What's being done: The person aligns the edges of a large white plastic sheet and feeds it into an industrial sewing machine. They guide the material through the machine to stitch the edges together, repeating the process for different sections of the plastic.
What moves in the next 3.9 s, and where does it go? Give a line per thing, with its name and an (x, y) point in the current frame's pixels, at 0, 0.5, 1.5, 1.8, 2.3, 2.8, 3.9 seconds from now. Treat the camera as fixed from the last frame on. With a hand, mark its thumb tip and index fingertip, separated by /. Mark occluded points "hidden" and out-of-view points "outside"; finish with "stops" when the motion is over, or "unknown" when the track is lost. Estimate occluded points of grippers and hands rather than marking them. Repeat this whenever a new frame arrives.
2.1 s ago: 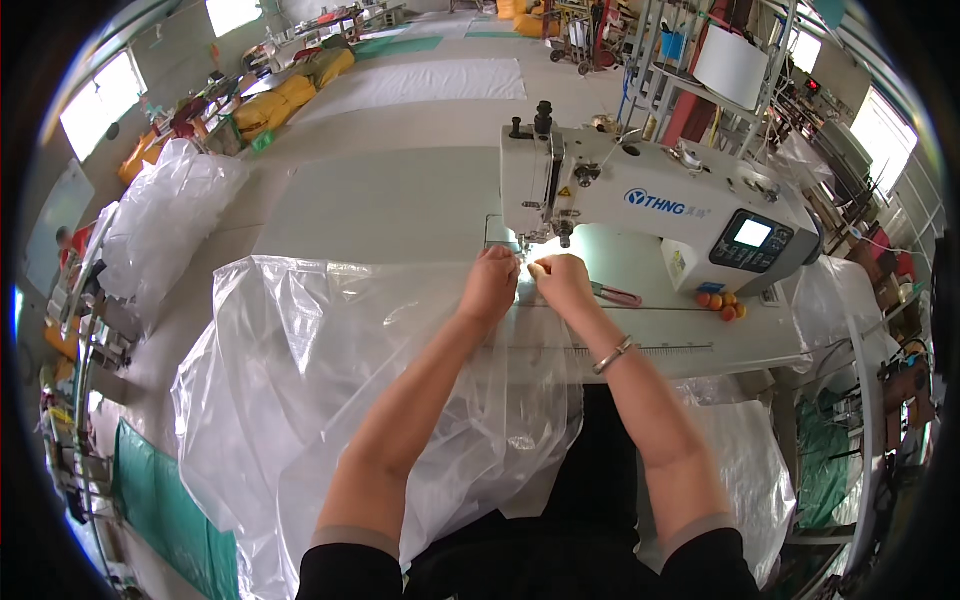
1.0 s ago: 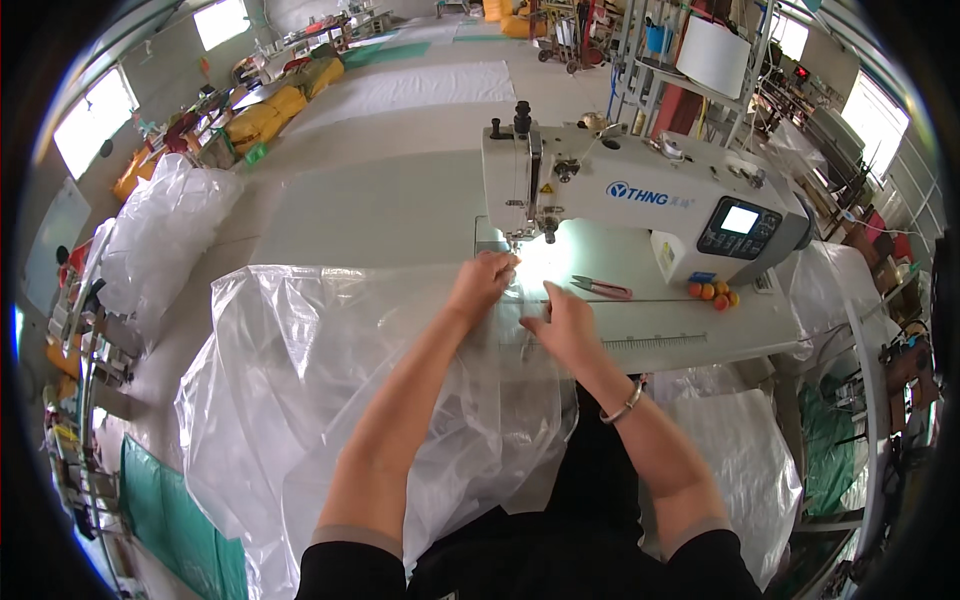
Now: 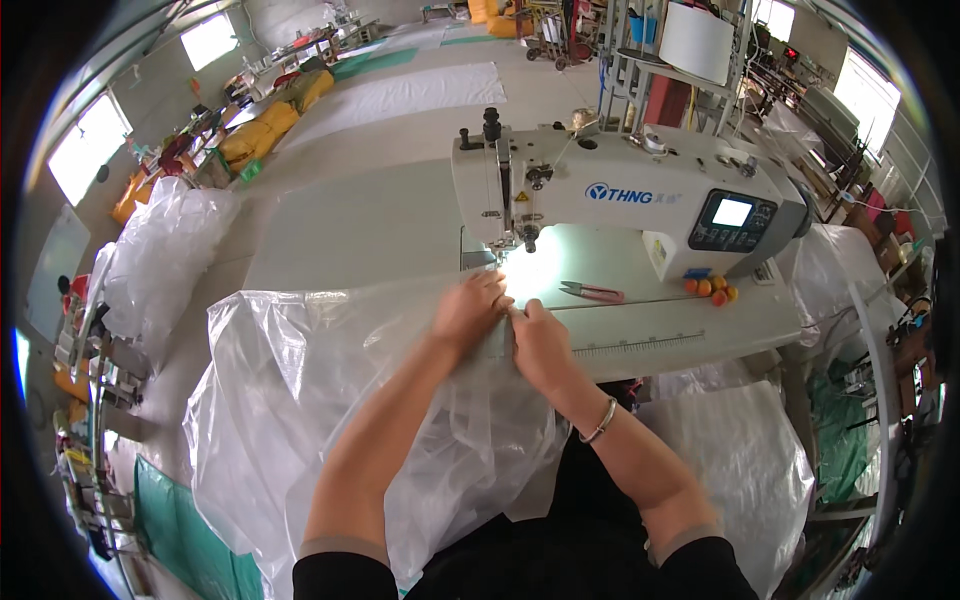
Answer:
large translucent white plastic sheet: (367, 423) (371, 403) (353, 429) (348, 434) (347, 444) (350, 464) (356, 474)
left hand: (505, 293)/(503, 288) (502, 294)/(491, 281) (361, 573)/(357, 542) (239, 523)/(237, 513) (433, 507)/(431, 501) (486, 523)/(479, 518) (485, 522)/(484, 527)
right hand: (520, 330)/(516, 316) (507, 325)/(505, 311) (464, 448)/(460, 437) (432, 490)/(421, 490) (491, 486)/(490, 471) (479, 525)/(469, 523) (493, 575)/(509, 562)

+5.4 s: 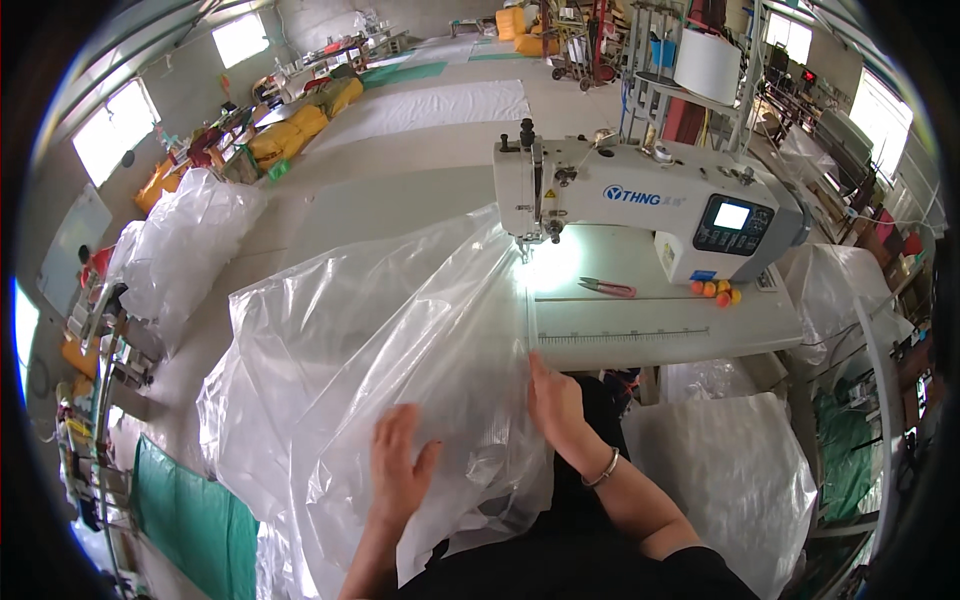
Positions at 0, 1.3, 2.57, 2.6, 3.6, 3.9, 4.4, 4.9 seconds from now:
large translucent white plastic sheet: (382, 390) (377, 384) (395, 410) (396, 414) (379, 421) (372, 413) (371, 396) (367, 377)
left hand: (440, 448)/(427, 419) (400, 512)/(387, 499) (504, 505)/(507, 497) (506, 505)/(509, 498) (495, 500)/(494, 503) (473, 502)/(476, 499) (515, 518)/(514, 516) (509, 517)/(508, 513)
right hand: (533, 383)/(534, 352) (558, 424)/(570, 395) (544, 497)/(551, 490) (541, 503)/(549, 496) (506, 527)/(503, 517) (519, 480)/(507, 459) (482, 424)/(479, 422) (531, 333)/(538, 328)

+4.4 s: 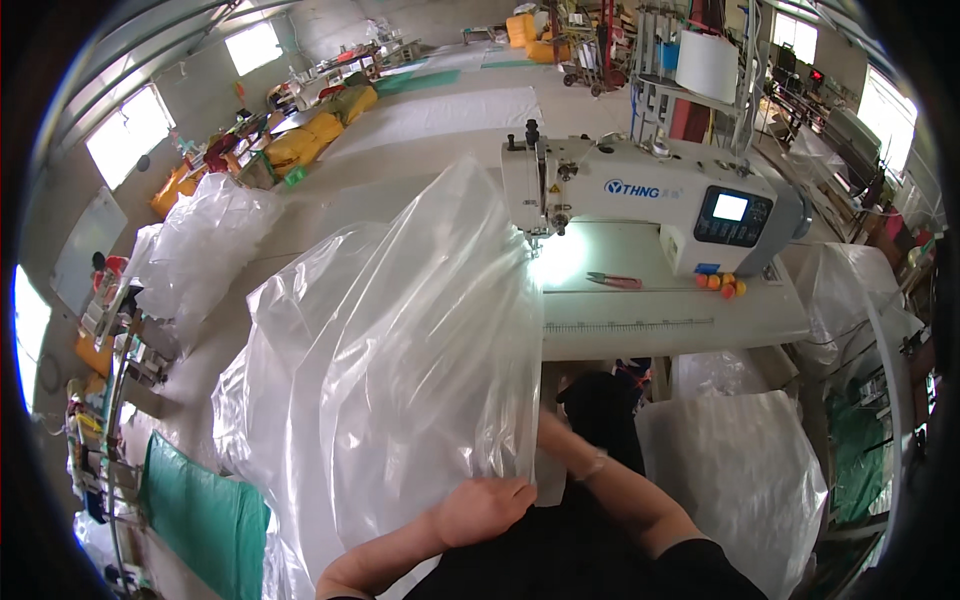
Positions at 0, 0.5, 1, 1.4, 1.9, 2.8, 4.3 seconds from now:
large translucent white plastic sheet: (382, 382) (379, 365) (384, 341) (386, 346) (391, 352) (389, 340) (395, 357)
left hand: (520, 501)/(519, 499) (514, 501)/(513, 497) (517, 432)/(518, 428) (546, 381)/(546, 377) (536, 321)/(546, 304) (509, 262)/(508, 256) (563, 389)/(564, 365)
right hand: (490, 413)/(486, 411) (537, 325)/(544, 320) (536, 309)/(539, 303) (538, 288)/(538, 288) (542, 346)/(543, 337) (535, 309)/(538, 300) (559, 317)/(561, 314)

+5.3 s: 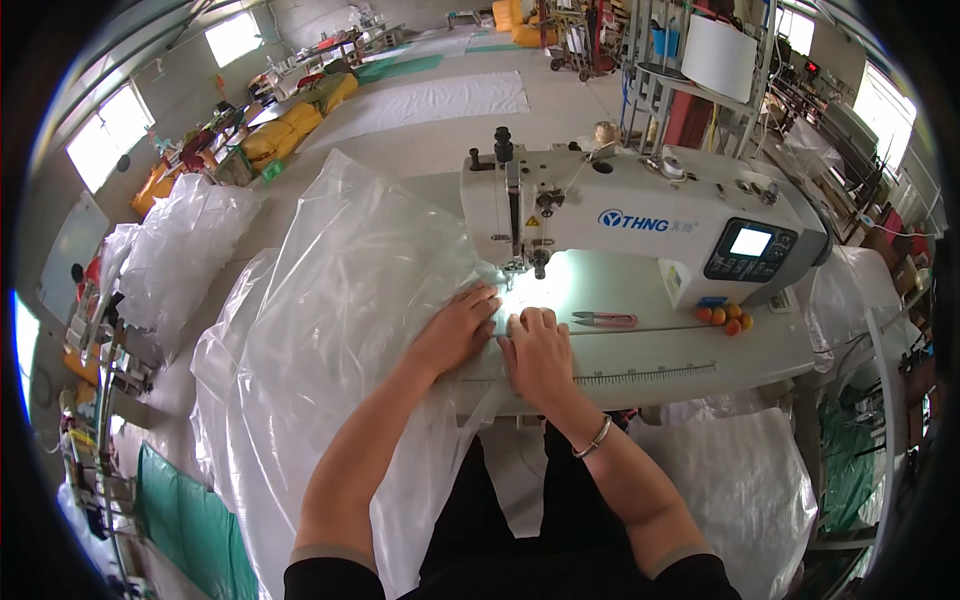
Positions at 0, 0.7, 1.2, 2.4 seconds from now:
left hand: (488, 325)/(498, 302) (503, 325)/(515, 307) (514, 332)/(511, 307) (495, 307)/(496, 289)
right hand: (505, 340)/(516, 323) (512, 333)/(518, 321) (549, 256)/(548, 266) (603, 331)/(607, 322)

